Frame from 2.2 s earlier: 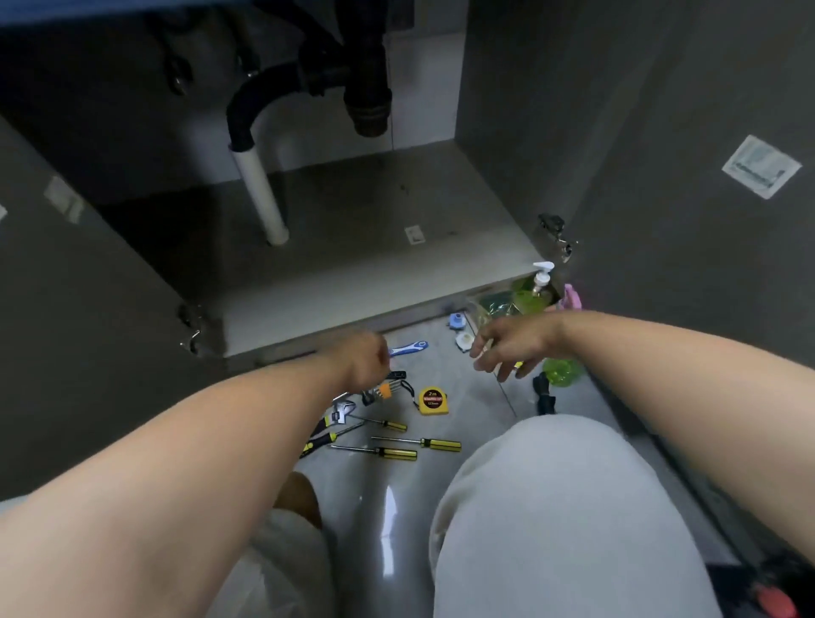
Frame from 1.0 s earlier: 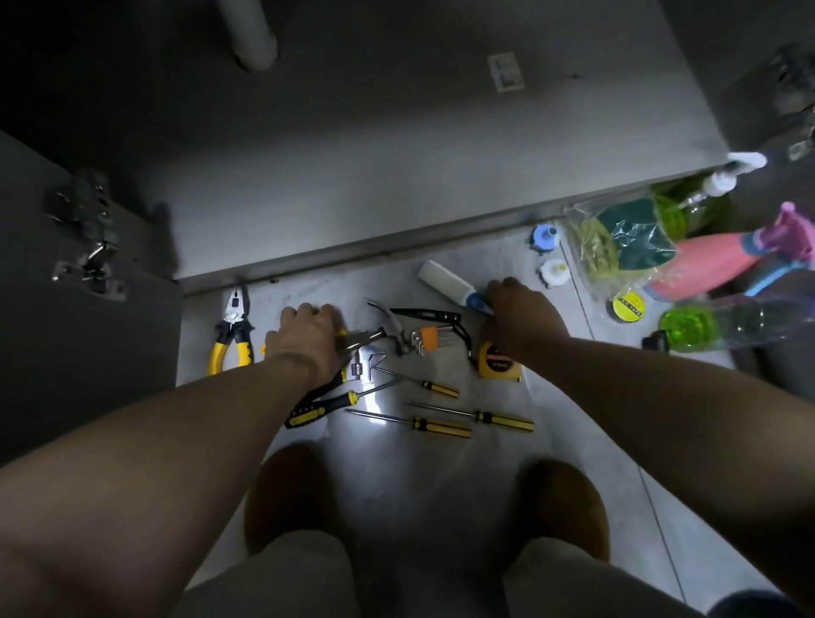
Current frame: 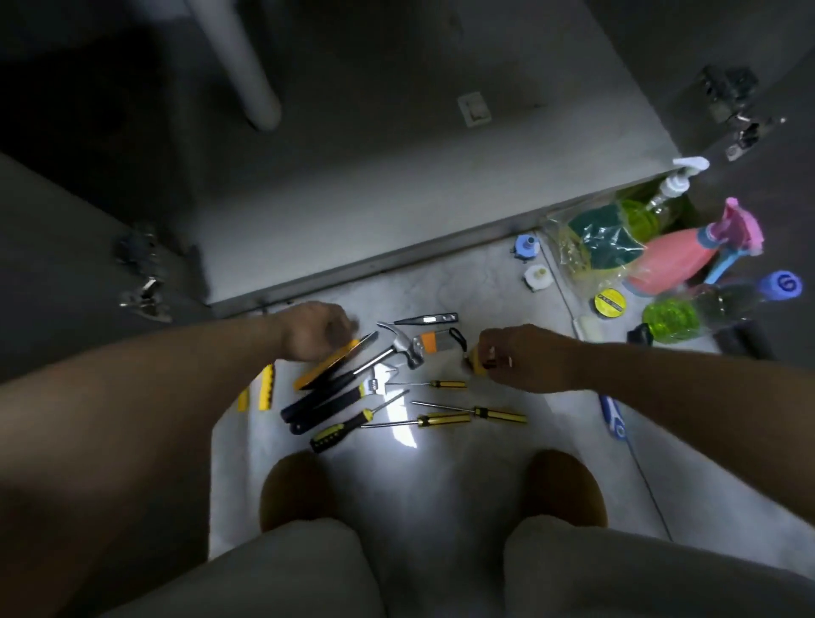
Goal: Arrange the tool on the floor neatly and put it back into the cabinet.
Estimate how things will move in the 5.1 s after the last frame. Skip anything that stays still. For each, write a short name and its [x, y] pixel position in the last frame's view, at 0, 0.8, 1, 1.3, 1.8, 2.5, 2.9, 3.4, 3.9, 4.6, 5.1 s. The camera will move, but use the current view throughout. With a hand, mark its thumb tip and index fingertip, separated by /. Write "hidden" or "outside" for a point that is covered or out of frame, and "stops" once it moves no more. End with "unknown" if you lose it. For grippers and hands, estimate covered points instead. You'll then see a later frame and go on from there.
claw hammer: [353, 373] [345, 380] [365, 375] [422, 369] [350, 358] [280, 383] [277, 378] [275, 377] [275, 377] [276, 379] [268, 368]
adjustable wrench: [341, 401] [341, 401] [341, 401] [341, 401] [341, 401] [341, 401] [341, 401] [370, 423] [343, 388] [318, 382] [317, 381]
yellow-handled pliers: [259, 386] [267, 354] [292, 351] [350, 357] [366, 367] [353, 361] [355, 355] [415, 335] [439, 341] stops
yellow tape measure: [484, 361] [464, 357] stops
left hand: [338, 345]/[346, 331] [297, 379]/[294, 351] [314, 392]/[329, 378] [369, 399]/[380, 364] [368, 355]/[362, 367] [283, 367]/[282, 373] [283, 392]/[268, 366] [356, 435]/[357, 404] [350, 415]/[341, 399] [284, 388]/[272, 389] [273, 377]/[260, 378]
right hand: [491, 371]/[487, 361] [394, 358]/[382, 335] [423, 345]/[414, 322] [501, 321]/[484, 319] [387, 309]/[372, 307] [384, 383]/[370, 380] [396, 408]/[353, 387] [431, 381]/[407, 368] [419, 369]/[409, 358] [351, 424]/[322, 406] [362, 430]/[319, 406]

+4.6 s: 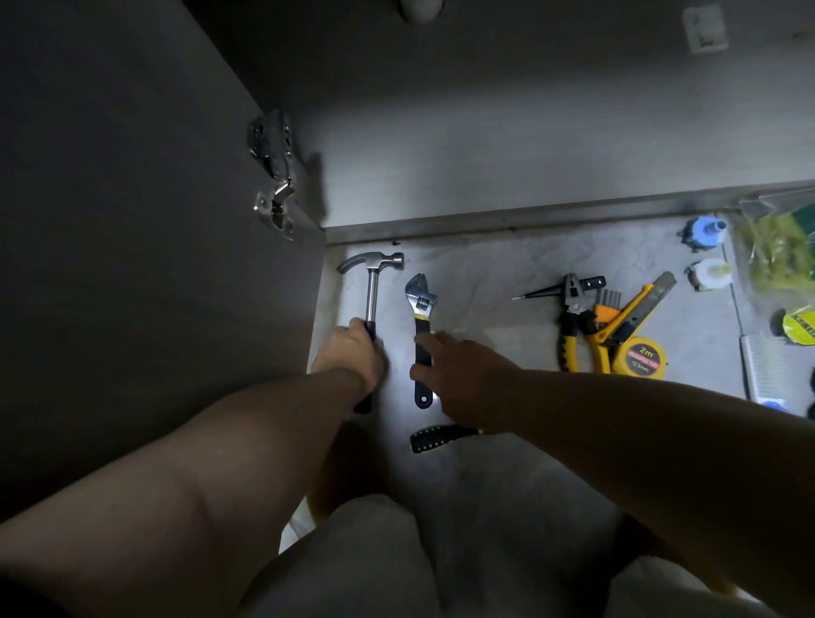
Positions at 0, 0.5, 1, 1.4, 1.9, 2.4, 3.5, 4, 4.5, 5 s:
claw hammer: [369, 325] [361, 311] [358, 298] [357, 310] stops
adjustable wrench: [423, 340] [420, 338] [420, 338] [410, 326] [387, 314] [389, 315] [401, 321] stops
yellow-handled pliers: [578, 326] [578, 326] [578, 326] [582, 333] [576, 334] [558, 337] [438, 305] [431, 303] stops
screwdriver with thick black and yellow grip: [443, 437] [443, 437] [443, 437] [443, 437] [443, 437] [443, 437] [443, 437] [443, 437] [443, 437] [488, 439]
left hand: [377, 336]/[361, 333] [366, 321]/[350, 319] [400, 319]/[380, 311] [415, 338]/[395, 327] [382, 328]/[375, 320] [382, 331]/[375, 321] [458, 329]/[423, 310] [448, 331]/[409, 309] [441, 342]/[410, 312] [458, 440]/[463, 407]
right hand: [448, 394]/[417, 366] [459, 405]/[414, 366] [462, 385]/[425, 351] [567, 332]/[594, 307] [548, 330]/[592, 339] [531, 335]/[563, 354] [490, 334]/[487, 343] [529, 362]/[532, 369] [538, 379]/[538, 380] [574, 430]/[550, 398]

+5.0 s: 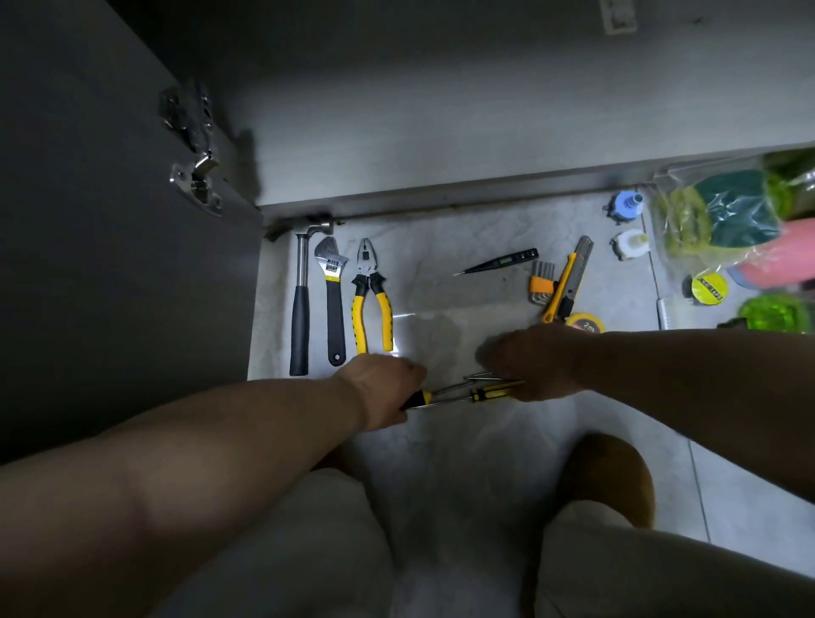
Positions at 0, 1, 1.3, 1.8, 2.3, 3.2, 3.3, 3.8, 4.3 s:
screwdriver with thick black and yellow grip: [418, 399] [417, 302] [422, 298] [404, 284] stops
long yellow striped screwdriver: [476, 395] [492, 369] [482, 323] [430, 295] [425, 293] stops
long yellow striped screwdriver: [531, 376] [531, 376] [531, 376] [531, 376] [531, 376] [531, 376] [531, 376] [536, 383] [473, 298]
left hand: [407, 412]/[412, 381] [411, 314]/[405, 283] [433, 348]/[428, 302] [410, 326]/[421, 289] [405, 336]/[410, 299] [409, 345]/[409, 297] [408, 343]/[414, 293] [424, 353]/[436, 306] [429, 344]/[430, 297]
right hand: [513, 393]/[492, 366] [516, 383]/[507, 368] [499, 353]/[500, 346] [427, 316]/[443, 333] [430, 326]/[437, 313] [446, 326]/[455, 311] [473, 339]/[474, 324] [566, 388]/[537, 362] [482, 325]/[489, 343]

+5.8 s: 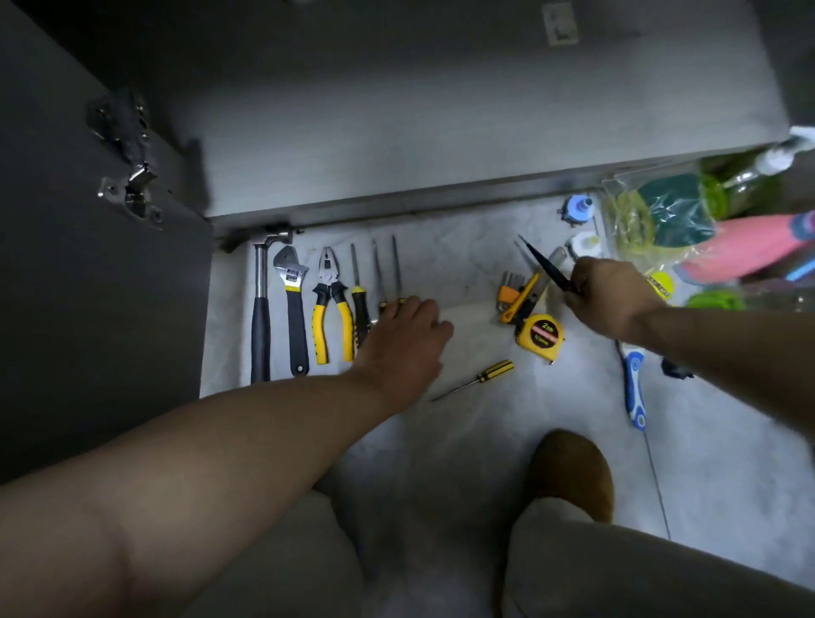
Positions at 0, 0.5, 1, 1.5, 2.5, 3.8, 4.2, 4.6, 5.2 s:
small yellow striped screwdriver: [476, 378] [492, 378] [475, 324] [421, 309] [408, 280] stops
yellow utility knife: [532, 289] [532, 289] [532, 289] [532, 289] [539, 282] [443, 285] [442, 280] [442, 280] [439, 288]
black voltage tester pen: [550, 269] [570, 297] stops
left hand: [434, 355]/[441, 327] [458, 371]/[465, 359] [428, 301]/[447, 289] [378, 361]/[414, 322] [390, 365]/[426, 320] [417, 336]/[428, 308] [382, 359]/[383, 302] [387, 349]/[383, 302] [418, 357]/[423, 306]
right hand: [565, 294]/[579, 288] [544, 321]/[553, 304] [473, 333]/[473, 334] [434, 330]/[443, 322] [506, 296]/[546, 286] [436, 321]/[465, 286] [412, 343]/[395, 303] [405, 342]/[388, 305] [454, 320]/[469, 293]

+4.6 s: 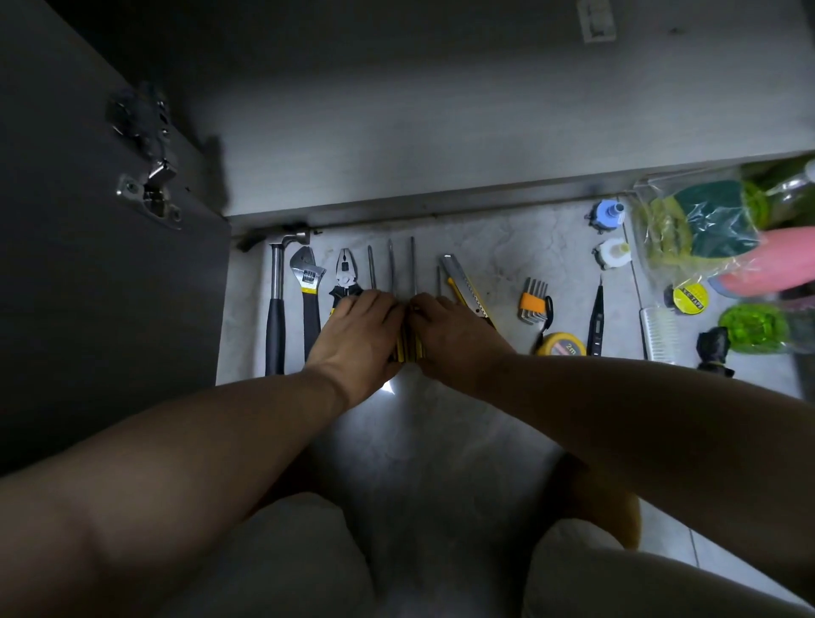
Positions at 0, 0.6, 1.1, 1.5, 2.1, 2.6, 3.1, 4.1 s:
yellow utility knife: [465, 289] [463, 295] [471, 293] [493, 310] stops
hex key set in orange holder: [532, 301] [532, 301] [532, 301] [535, 302] [511, 276] [482, 263] [506, 232] [511, 214]
yellow tape measure: [562, 348] [562, 348] [562, 348] [562, 348] [562, 348] [564, 346] [553, 229] [551, 222]
black voltage tester pen: [596, 320] [596, 320] [596, 320] [596, 320] [596, 320] [596, 320] [596, 320] [633, 306]
left hand: [406, 356]/[403, 307] [438, 366]/[444, 312] [447, 342]/[450, 318] [449, 341]/[449, 312] [500, 281]/[498, 277] [474, 274]/[479, 256] [500, 233]/[512, 221] [455, 299]/[470, 292]
right hand: [425, 349]/[408, 310] [476, 327]/[492, 300] [462, 328]/[489, 306] [530, 330]/[533, 276] [498, 303]/[521, 260] [549, 371]/[551, 306] [568, 267]/[558, 222] [568, 324]/[577, 321]

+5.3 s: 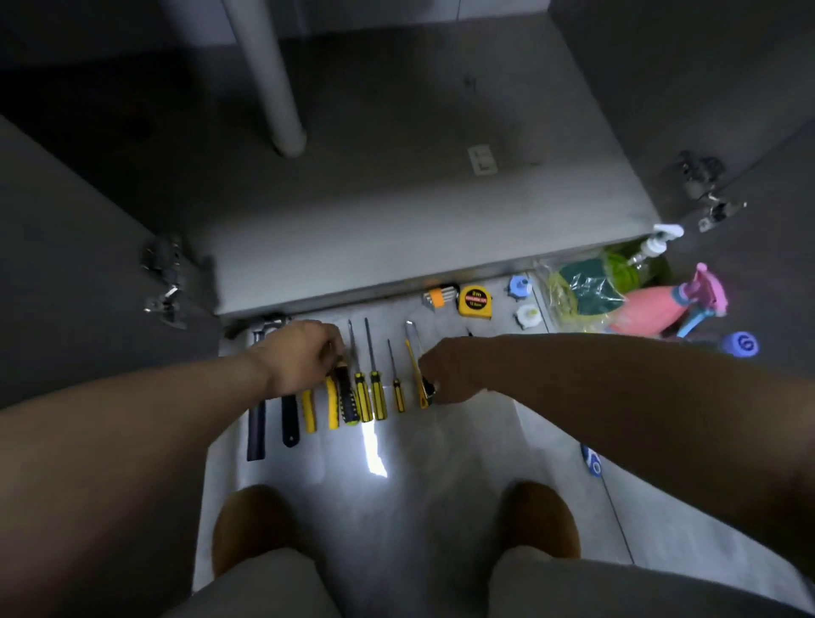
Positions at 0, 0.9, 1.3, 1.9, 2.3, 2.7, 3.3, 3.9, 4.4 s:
claw hammer: [257, 405] [259, 386] [286, 402] [368, 309] [359, 313] [345, 320] [380, 270] [281, 164] [256, 200]
adjustable wrench: [290, 414] [290, 414] [290, 414] [290, 414] [285, 398] [271, 406] [185, 243] [264, 179] [278, 162]
left hand: [327, 354]/[337, 358] [269, 415]/[250, 400] [298, 440]/[309, 427] [350, 373]/[348, 369] [290, 415]/[278, 411] [276, 428]/[283, 433] [214, 255]/[229, 267] [301, 180]/[322, 200] [290, 205]/[328, 235]
right hand: [425, 392]/[433, 378] [363, 376]/[362, 375] [329, 389]/[356, 389] [354, 293]/[353, 318] [349, 301]/[348, 322] [335, 309]/[336, 326] [364, 239]/[359, 269] [314, 157]/[307, 181] [297, 189]/[307, 190]

